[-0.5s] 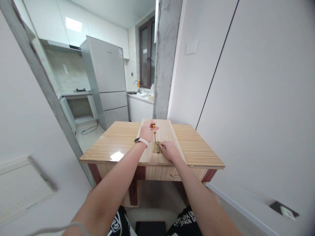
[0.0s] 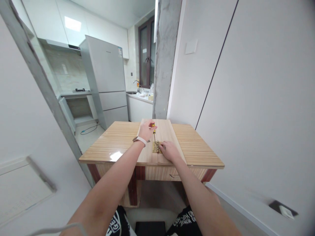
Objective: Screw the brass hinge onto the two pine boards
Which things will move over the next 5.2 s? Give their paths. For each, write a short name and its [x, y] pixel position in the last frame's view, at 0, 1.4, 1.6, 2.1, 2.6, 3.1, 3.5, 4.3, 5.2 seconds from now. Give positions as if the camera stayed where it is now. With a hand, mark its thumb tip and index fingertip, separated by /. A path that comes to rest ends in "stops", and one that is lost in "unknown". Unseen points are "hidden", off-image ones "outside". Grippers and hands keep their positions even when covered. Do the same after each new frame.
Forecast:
yellow and black screwdriver: [154, 130] [155, 131] [155, 130] [155, 131] [155, 130] [157, 129] [163, 138] stops
left hand: [156, 127]/[155, 124] [156, 127]/[156, 124] [156, 127]/[156, 124] [156, 128]/[157, 125] [157, 129]/[157, 125] [158, 126]/[157, 122] [165, 136]/[162, 132] [148, 140]/[147, 141] [147, 137]/[147, 135]
right hand: [161, 146]/[160, 146] [160, 146]/[160, 146] [160, 146]/[160, 146] [161, 146]/[160, 146] [161, 146]/[161, 147] [162, 142]/[161, 142] [164, 142]/[162, 139] [166, 143]/[166, 143] [167, 143]/[167, 143]

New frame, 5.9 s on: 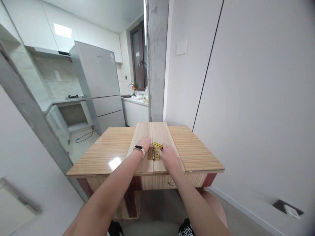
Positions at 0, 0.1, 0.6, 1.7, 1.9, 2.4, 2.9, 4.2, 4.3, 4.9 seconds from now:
yellow and black screwdriver: [158, 146] [158, 146] [162, 144] [162, 143] [165, 137] [161, 133] [159, 133] [156, 134] stops
small metal screw: hidden hidden hidden [159, 148] [158, 150] [155, 146] [155, 146] [153, 149] stops
left hand: [148, 142]/[150, 143] [148, 142]/[150, 143] [157, 143]/[158, 143] [157, 147]/[159, 148] [156, 148]/[159, 148] [155, 148]/[157, 146] [155, 148]/[156, 147] [150, 164]/[147, 148] stops
right hand: [161, 149]/[161, 150] [162, 149]/[161, 150] [165, 147]/[164, 148] [165, 147]/[165, 148] [166, 141]/[165, 141] [159, 135]/[160, 130] [158, 137]/[157, 132] [157, 129]/[155, 130] stops

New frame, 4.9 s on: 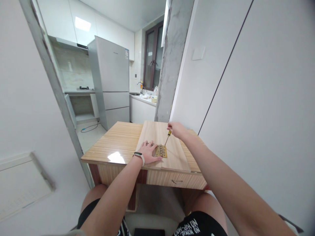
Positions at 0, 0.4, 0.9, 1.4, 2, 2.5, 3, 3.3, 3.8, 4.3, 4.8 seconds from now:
left hand: [162, 159]/[158, 145] [162, 159]/[158, 145] [162, 159]/[158, 146] [163, 159]/[159, 145] [162, 159]/[159, 145] [162, 159]/[159, 146] [162, 159]/[158, 145] [162, 159]/[158, 146] [162, 159]/[159, 146] [160, 160]/[159, 147] [159, 157]/[160, 152]

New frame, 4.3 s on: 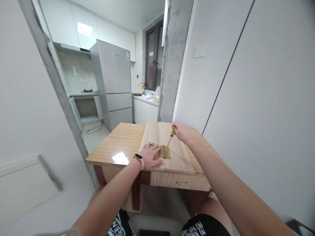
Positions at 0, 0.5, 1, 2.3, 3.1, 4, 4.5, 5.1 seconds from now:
right hand: [173, 128]/[172, 129] [173, 128]/[171, 128] [172, 128]/[171, 129] [166, 128]/[169, 130] [167, 129]/[171, 131] stops

